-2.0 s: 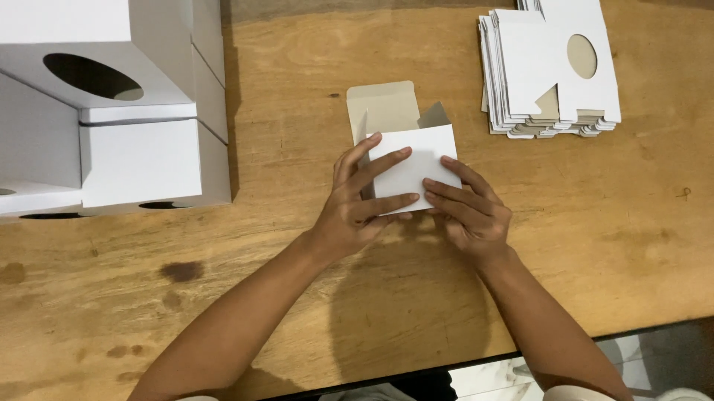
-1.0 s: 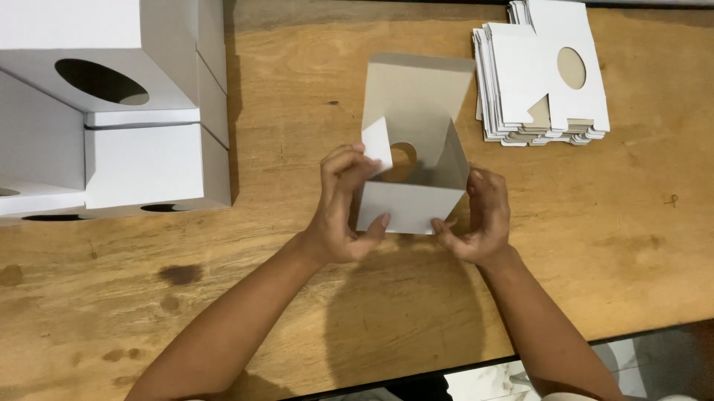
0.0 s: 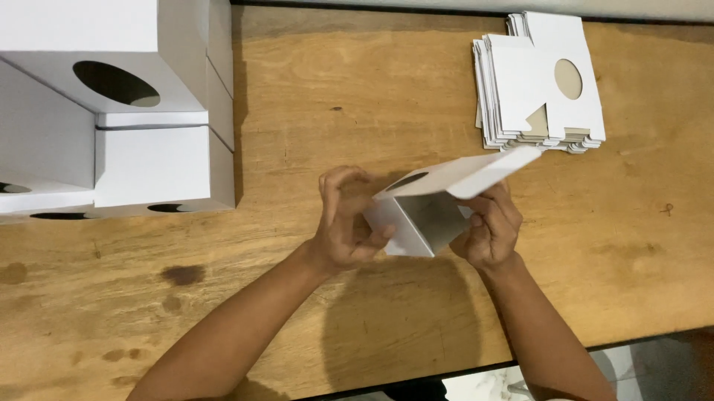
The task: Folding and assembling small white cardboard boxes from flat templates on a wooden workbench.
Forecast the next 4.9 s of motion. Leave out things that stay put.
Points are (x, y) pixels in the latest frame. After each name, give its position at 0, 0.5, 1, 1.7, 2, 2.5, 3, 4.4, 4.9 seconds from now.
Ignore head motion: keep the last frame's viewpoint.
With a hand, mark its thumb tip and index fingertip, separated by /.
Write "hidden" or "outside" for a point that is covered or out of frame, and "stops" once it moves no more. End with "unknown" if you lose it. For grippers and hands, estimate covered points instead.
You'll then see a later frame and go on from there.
small white cardboard box with oval window: (418, 209) (433, 202) (424, 187) (437, 224) (444, 240) (426, 200) (425, 196) (413, 193) (415, 196)
left hand: (393, 226)/(375, 205) (409, 244)/(404, 190) (409, 238)/(398, 189) (415, 280)/(427, 238) (407, 288)/(422, 257) (409, 245)/(410, 211) (406, 247)/(410, 214) (419, 246)/(408, 227) (419, 245)/(412, 235)
right hand: (482, 220)/(458, 205) (470, 241)/(463, 208) (432, 227)/(438, 231) (484, 199)/(494, 182) (486, 211)/(497, 177) (441, 246)/(454, 235) (441, 235)/(444, 218) (470, 217)/(472, 232) (458, 229)/(468, 243)

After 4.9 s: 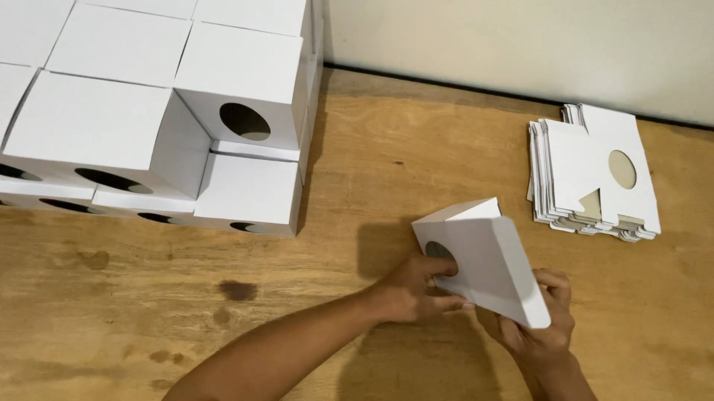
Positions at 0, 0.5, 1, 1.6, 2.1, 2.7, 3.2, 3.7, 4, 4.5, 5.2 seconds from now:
small white cardboard box with oval window: (469, 256) (466, 252) (470, 250) (469, 239) (464, 239) (441, 270) (462, 253) (459, 249) stops
left hand: (470, 305)/(462, 295) (469, 300)/(448, 293) (467, 298)/(443, 285) (450, 269)/(462, 239) (434, 240)/(446, 214) (404, 214)/(423, 215) (423, 280)/(414, 239) (477, 305)/(463, 276) (480, 306)/(461, 281) (481, 305)/(462, 278) (479, 304)/(465, 275)
right hand: (508, 296)/(518, 312) (543, 282)/(534, 297) (495, 292)/(499, 293) (511, 303)/(520, 285) (502, 284)/(522, 237) (480, 312)/(482, 291) (495, 282)/(495, 278) (497, 281)/(489, 279) (501, 275)/(489, 282) (482, 285)/(479, 286) (499, 274)/(503, 270)

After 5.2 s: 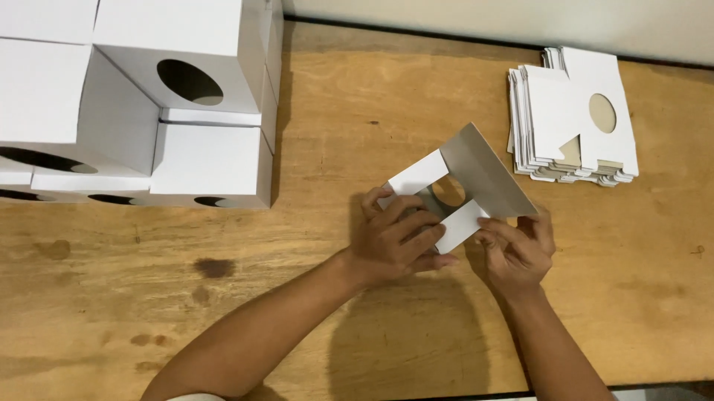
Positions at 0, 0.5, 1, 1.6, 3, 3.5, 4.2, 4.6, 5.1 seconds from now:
small white cardboard box with oval window: (440, 202) (442, 203) (427, 207) (434, 207) (430, 217) (440, 206) (449, 212) stops
left hand: (459, 260)/(444, 232) (412, 209)/(402, 179) (411, 200)/(407, 161) (407, 195)/(414, 166) (418, 248)/(424, 174) (429, 243)/(433, 198) (433, 271)/(436, 192) (437, 249)/(437, 194) (437, 249)/(445, 200)
right hand: (480, 229)/(484, 225) (480, 233)/(494, 216) (452, 259)/(469, 240) (466, 258)/(484, 226) (442, 284)/(460, 230) (447, 245)/(446, 230) (463, 245)/(457, 240) (460, 240)/(460, 240) (452, 247)/(457, 250)

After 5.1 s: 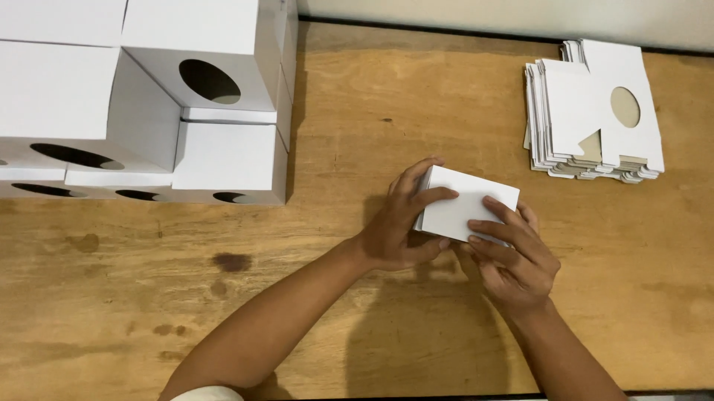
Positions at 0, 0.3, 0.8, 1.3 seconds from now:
left hand: (449, 245)/(457, 195) (434, 229)/(449, 196) (447, 237)/(443, 200) (438, 219)/(440, 186)
right hand: (464, 242)/(469, 245) (459, 244)/(462, 243) (526, 207)/(498, 206) (517, 224)/(502, 216)

